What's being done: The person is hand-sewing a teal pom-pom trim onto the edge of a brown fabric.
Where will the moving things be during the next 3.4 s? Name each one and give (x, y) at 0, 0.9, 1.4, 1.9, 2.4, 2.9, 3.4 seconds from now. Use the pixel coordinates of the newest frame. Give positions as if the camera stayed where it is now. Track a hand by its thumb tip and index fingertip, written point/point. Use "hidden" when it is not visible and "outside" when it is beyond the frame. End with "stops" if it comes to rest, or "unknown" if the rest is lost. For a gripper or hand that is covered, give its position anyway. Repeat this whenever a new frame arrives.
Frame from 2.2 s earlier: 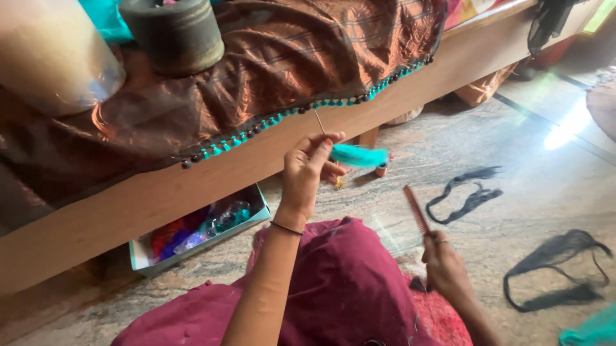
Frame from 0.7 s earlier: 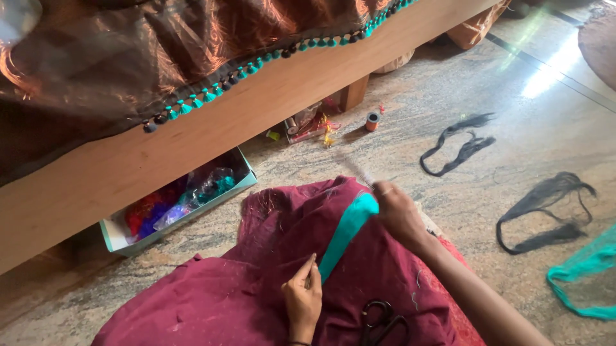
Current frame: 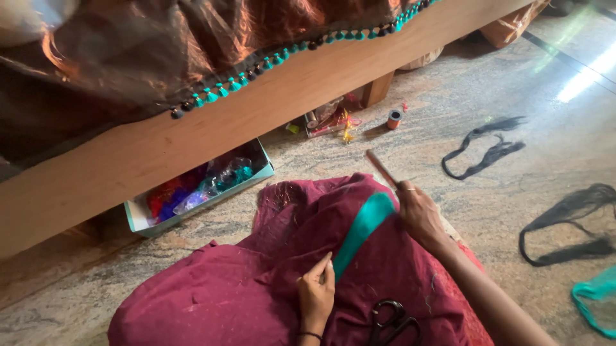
teal thread bundle: (361, 231) (360, 233) (359, 238) (356, 226) (363, 232) (356, 233) (303, 247)
dark brown comb: (384, 171) (399, 185) (388, 223) (370, 225) (413, 181) hidden hidden
metal needle: hidden hidden hidden (320, 265) (325, 270) (310, 247) hidden
left hand: (329, 261)/(328, 252) (323, 262)/(321, 253) (322, 264)/(320, 256) (322, 260)/(319, 252) (326, 262)/(324, 254) (310, 253)/(318, 260) (276, 246)/(276, 232)
right hand: (400, 200)/(397, 194) (416, 218)/(410, 209) (404, 245)/(398, 232) (402, 235)/(388, 218) (425, 212)/(422, 206) (424, 258)/(417, 257) (290, 224)/(289, 220)

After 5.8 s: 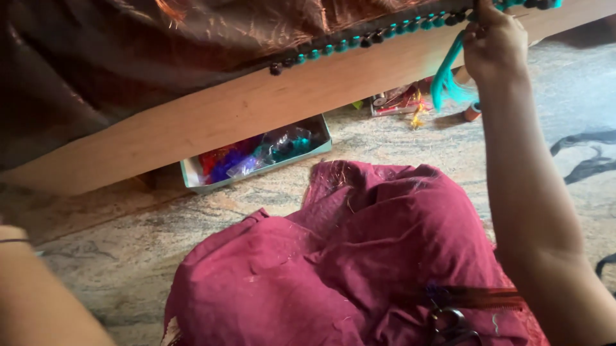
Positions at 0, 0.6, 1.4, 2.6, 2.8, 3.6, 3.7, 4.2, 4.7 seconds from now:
teal thread bundle: (444, 77) (415, 119) (332, 181) (307, 159) (312, 163) (324, 181) (314, 171) (291, 157) (284, 162)
metal needle: hidden (433, 68) hidden (272, 90) (279, 101) (277, 100) (276, 100) hidden hidden
left hand: outside (226, 106)/(230, 103) (266, 96)/(269, 109) (264, 95)/(269, 102) (263, 93)/(268, 99) (262, 95)/(258, 116) (263, 94)/(263, 109) (241, 95)/(258, 97) (245, 76)/(258, 118)
right hand: outside/(489, 3) (403, 90)/(404, 94) (292, 111)/(288, 104) (283, 110)/(284, 109) (286, 112)/(285, 109) (284, 111)/(283, 108) (283, 111)/(281, 109) (265, 97)/(260, 92) (272, 92)/(263, 101)

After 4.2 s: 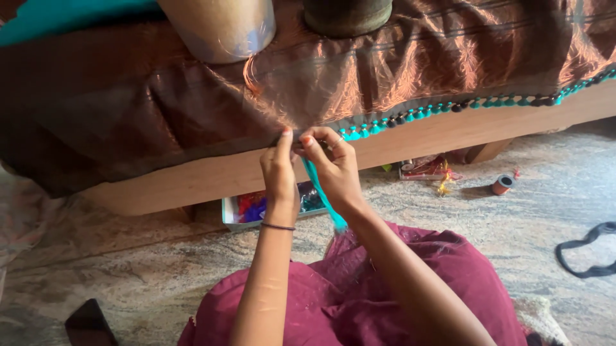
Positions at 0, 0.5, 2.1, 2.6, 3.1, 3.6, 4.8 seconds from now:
teal thread bundle: (321, 192) (315, 196) (318, 89) (318, 82) (337, 90) (309, 181) (316, 186)
left hand: (285, 135)/(299, 138) (291, 121)/(296, 156) (302, 147)/(320, 136) (302, 141)/(320, 137) (304, 139)/(293, 134) (301, 145)/(286, 149) (305, 153)/(299, 142)

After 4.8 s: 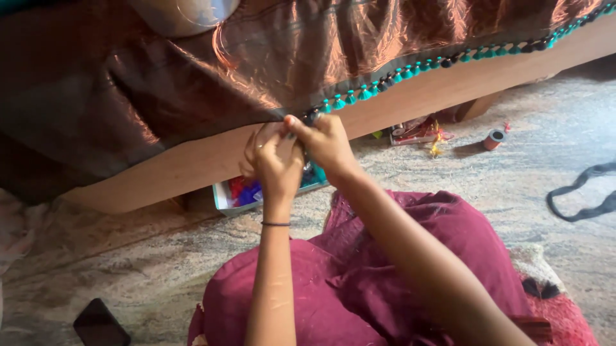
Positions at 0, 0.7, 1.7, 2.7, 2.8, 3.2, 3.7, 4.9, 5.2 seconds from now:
teal thread bundle: (312, 169) (327, 148) (343, 156) (320, 158) (313, 160) (327, 149) (318, 169) (314, 144) (314, 140)
dark brown comb: (525, 327) hidden (397, 186) (383, 93) (390, 110) (377, 136) (378, 145) (350, 277) (350, 277)
left hand: (297, 136)/(289, 125) (296, 106)/(297, 105) (306, 111)/(312, 114) (305, 119)/(312, 122) (302, 119)/(310, 121) (307, 117)/(312, 129) (307, 120)/(317, 129) (310, 128)/(318, 130) (316, 136)/(311, 133)
right hand: (289, 124)/(292, 136) (352, 209)/(349, 177) (426, 197)/(399, 184) (355, 124)/(331, 122) (359, 139)/(337, 137) (352, 119)/(346, 124) (349, 141)/(335, 142) (310, 136)/(307, 140) (316, 126)/(311, 129)

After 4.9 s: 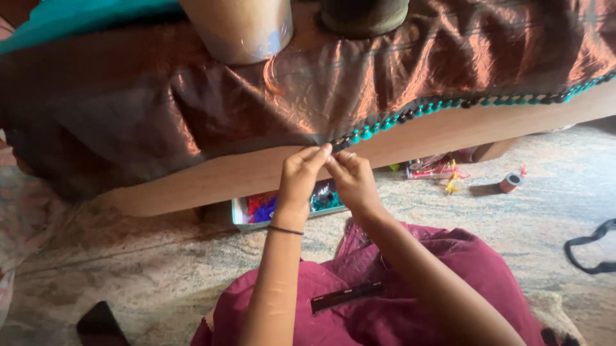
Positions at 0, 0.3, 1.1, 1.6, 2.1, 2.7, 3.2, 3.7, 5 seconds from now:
teal thread bundle: (327, 165) (328, 162) (329, 194) (336, 182) (332, 202) (333, 194) (336, 177) (344, 187) (337, 174)
left hand: (325, 151)/(333, 153) (330, 158)/(326, 155) (329, 155)/(333, 155) (328, 157)/(330, 157) (325, 159)/(327, 160) (328, 157)/(328, 158) (327, 151)/(326, 150) (332, 149)/(332, 148) (328, 142)/(331, 141)
right hand: (325, 157)/(321, 161) (331, 149)/(326, 151) (332, 172)/(324, 166) (280, 47)/(281, 34) (272, 47)/(269, 44) (489, 217)/(464, 212) unknown

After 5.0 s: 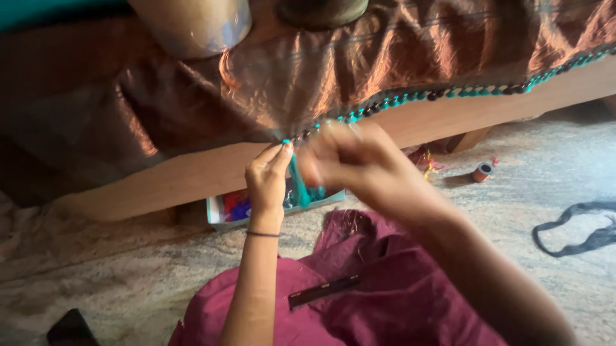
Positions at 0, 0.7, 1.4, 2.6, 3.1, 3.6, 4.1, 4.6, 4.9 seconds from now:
teal thread bundle: (298, 179) (300, 180) (286, 153) (310, 195) (302, 197) (284, 161) (300, 193) (295, 188) (302, 191)
left hand: (287, 147)/(292, 145) (291, 150)/(296, 147) (286, 158)/(287, 156) (289, 160)/(290, 158) (283, 160)/(285, 158) (287, 162)/(285, 159) (282, 158)/(283, 156) (284, 157)/(289, 159) (289, 158)/(290, 159)
right hand: (309, 169)/(310, 168) (307, 137)/(301, 140) (277, 157)/(270, 151) (304, 155)/(291, 149) (308, 155)/(299, 151) (278, 152)/(273, 151) (297, 159)/(295, 153) (303, 155)/(301, 148) (301, 138)/(304, 141)

